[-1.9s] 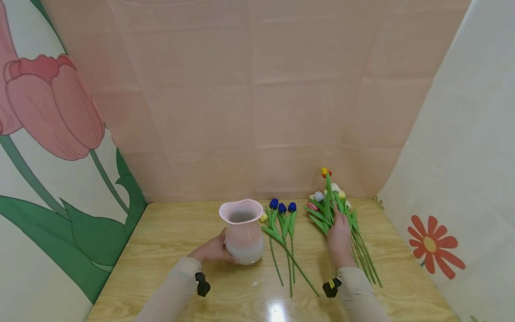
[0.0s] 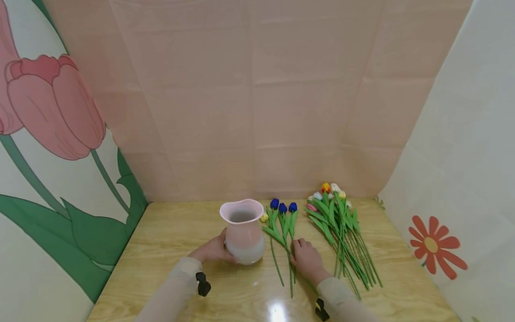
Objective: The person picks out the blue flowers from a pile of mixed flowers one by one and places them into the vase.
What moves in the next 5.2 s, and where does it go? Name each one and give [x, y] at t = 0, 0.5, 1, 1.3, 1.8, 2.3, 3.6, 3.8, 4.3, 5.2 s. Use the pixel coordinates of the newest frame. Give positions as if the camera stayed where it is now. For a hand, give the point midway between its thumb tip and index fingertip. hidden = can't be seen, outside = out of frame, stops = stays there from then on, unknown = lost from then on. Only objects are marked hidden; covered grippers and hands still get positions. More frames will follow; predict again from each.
pale yellow tulip: [286, 249] [289, 239] [309, 203] [327, 203] [336, 218] [334, 221] [318, 243] stops
blue tulip: [292, 236] [292, 236] [292, 236] [292, 236] [292, 236] [292, 236] [292, 236] [292, 236] [295, 235] [292, 185]
right hand: [305, 248] [307, 244] [328, 214] [347, 212] [357, 231] [356, 233] [308, 233] [307, 242] [310, 241] [307, 204]

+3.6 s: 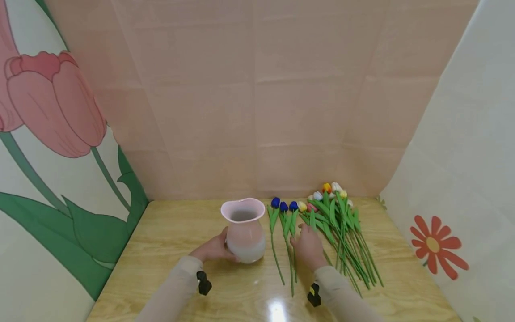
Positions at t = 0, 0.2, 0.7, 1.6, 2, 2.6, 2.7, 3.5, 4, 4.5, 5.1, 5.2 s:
blue tulip: [293, 234] [293, 234] [296, 234] [293, 184] [273, 182] [271, 192] [271, 192] [251, 193] [207, 190] [237, 208] stops
left hand: [251, 243] [251, 242] [251, 243] [250, 243] [250, 244] [237, 219] [233, 203] [258, 185] [219, 187] [241, 219] [247, 245] [248, 247]
right hand: [309, 232] [307, 241] [310, 240] [308, 204] [293, 208] [290, 217] [290, 217] [281, 224] [286, 221] stops

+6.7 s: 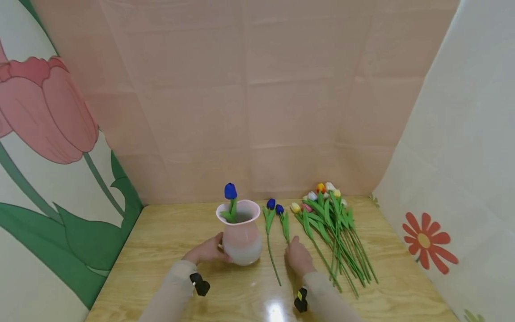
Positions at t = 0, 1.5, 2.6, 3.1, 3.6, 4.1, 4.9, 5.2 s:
blue tulip: [287, 240] [276, 189] [192, 182] [225, 197] [224, 212] stops
left hand: [244, 249] [219, 201] [205, 175] [235, 195] [235, 236] [244, 248] stops
right hand: [308, 242] [297, 213] [282, 226] [283, 226] [283, 226] [286, 227] [285, 247] [285, 248]

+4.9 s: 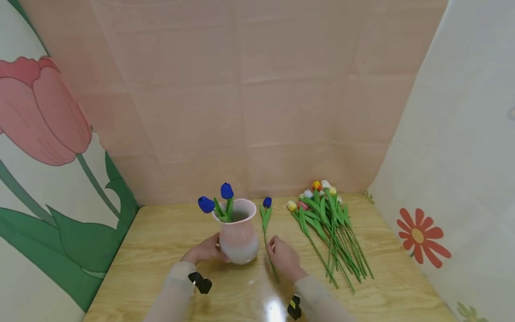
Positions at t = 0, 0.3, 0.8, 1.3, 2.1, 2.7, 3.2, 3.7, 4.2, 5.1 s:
blue tulip: [265, 234] [265, 234] [269, 231] [282, 198] [250, 201] [252, 199] [244, 200] [145, 211] [245, 206] [245, 206]
left hand: [242, 247] [242, 247] [242, 247] [242, 247] [241, 246] [256, 221] [253, 194] [160, 203] [230, 199] [236, 237]
right hand: [282, 245] [282, 246] [289, 242] [298, 216] [285, 227] [287, 224] [283, 226] [286, 227] stops

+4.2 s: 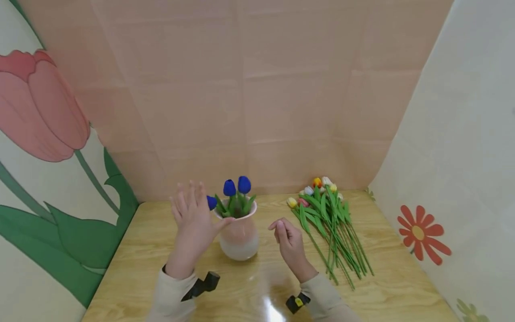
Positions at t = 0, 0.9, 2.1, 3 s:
pink and white vase: [239, 231] [239, 231] [247, 221] hidden
blue tulip: [232, 205] [232, 205] [241, 195] hidden
blue tulip: [221, 210] [221, 210] [235, 201] hidden
blue tulip: [244, 205] [244, 205] [257, 193] hidden
left hand: [230, 197] [237, 234] [253, 229] unknown

